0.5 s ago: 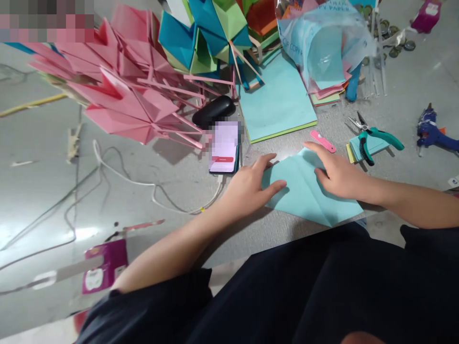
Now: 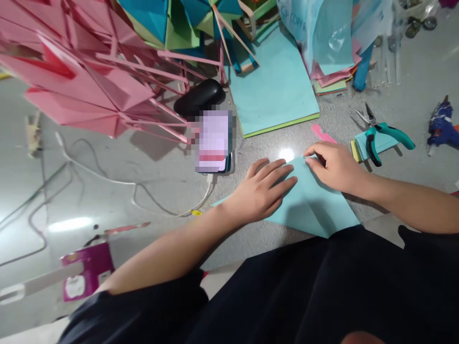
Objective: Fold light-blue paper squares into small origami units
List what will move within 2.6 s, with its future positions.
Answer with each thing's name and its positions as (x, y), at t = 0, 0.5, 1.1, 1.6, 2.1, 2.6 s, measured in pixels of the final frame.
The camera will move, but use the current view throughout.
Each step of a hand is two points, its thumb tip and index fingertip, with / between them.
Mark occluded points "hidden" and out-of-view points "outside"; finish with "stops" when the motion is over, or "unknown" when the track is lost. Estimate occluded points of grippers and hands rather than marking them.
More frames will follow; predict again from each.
light-blue folded paper sheet: (307, 199) (306, 198) (306, 201) (305, 196) (303, 193) (302, 184)
left hand: (282, 190)/(295, 180) (285, 194)/(291, 177) (285, 195)/(291, 174) (287, 197)/(291, 171) (286, 191)/(293, 179) (287, 198)/(293, 180)
right hand: (307, 160)/(304, 162) (315, 156)/(308, 155) (317, 163)/(309, 164) stops

